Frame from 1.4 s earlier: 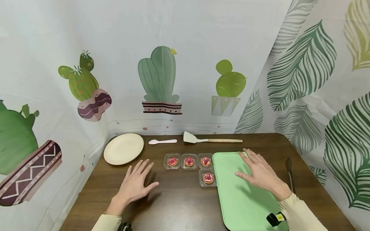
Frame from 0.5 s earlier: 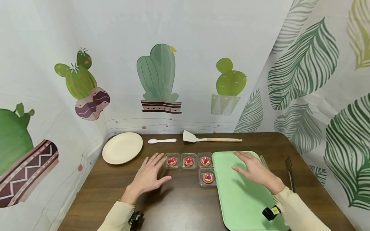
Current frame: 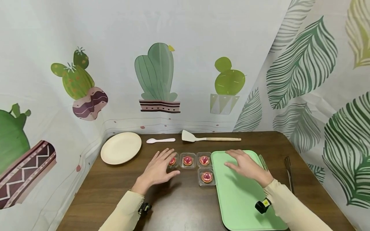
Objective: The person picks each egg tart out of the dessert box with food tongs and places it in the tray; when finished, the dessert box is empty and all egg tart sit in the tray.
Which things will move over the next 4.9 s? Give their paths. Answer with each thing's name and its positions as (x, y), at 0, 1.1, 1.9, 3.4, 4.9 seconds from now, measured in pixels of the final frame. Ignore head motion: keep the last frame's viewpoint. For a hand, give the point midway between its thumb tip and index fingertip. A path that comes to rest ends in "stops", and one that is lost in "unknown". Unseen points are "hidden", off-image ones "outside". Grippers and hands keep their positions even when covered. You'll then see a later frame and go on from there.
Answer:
left hand: (178, 163) (194, 157) (198, 158) stops
right hand: (226, 158) (215, 153) (212, 151) stops

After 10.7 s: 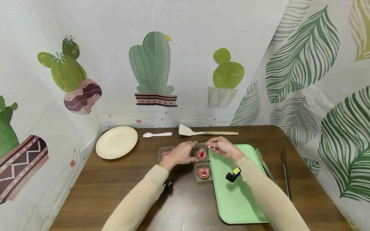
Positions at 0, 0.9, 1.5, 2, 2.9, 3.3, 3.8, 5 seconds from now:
clear plastic dessert box lid: (201, 151) (203, 151) (205, 152) (206, 155) (208, 162) (208, 168) (206, 173) (205, 186)
right hand: (208, 145) (212, 144) (214, 146) (216, 150) (219, 157) (220, 162) (220, 170) (217, 190)

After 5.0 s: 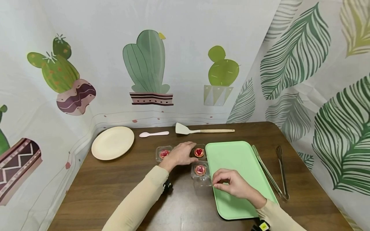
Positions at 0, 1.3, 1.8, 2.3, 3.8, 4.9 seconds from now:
clear plastic dessert box lid: (203, 184) (202, 192) stops
left hand: (197, 152) (198, 151) (198, 151) (197, 150) (178, 152) (180, 154)
right hand: (215, 188) (214, 203) (213, 204) (212, 197) (189, 144) (188, 148)

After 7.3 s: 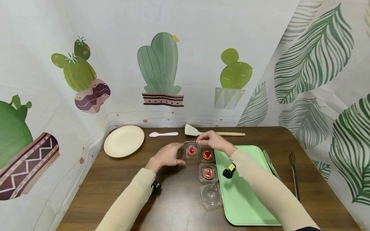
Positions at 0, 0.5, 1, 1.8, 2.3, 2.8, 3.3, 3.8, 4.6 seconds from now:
clear plastic dessert box lid: (191, 150) (192, 150) (191, 150) (191, 150) (191, 150) (192, 151) (189, 160) (188, 168) (188, 173)
left hand: (186, 154) (186, 153) (187, 150) (189, 150) (189, 150) (189, 151) (186, 160) (185, 168) (185, 173)
right hand: (198, 143) (199, 145) (199, 153) (199, 159) (198, 147) (196, 150) (193, 160) (192, 169) (192, 174)

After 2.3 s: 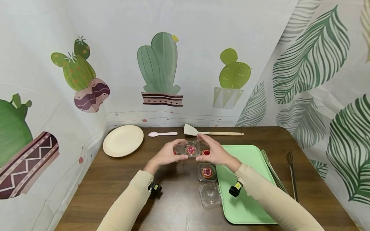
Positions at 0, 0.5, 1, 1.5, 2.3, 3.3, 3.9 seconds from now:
clear plastic dessert box lid: (191, 149) (191, 150) (188, 159) (187, 168) (187, 172) stops
left hand: (188, 149) (188, 150) (185, 159) (185, 167) (185, 172) stops
right hand: (197, 147) (195, 150) (192, 160) (191, 169) (191, 173) stops

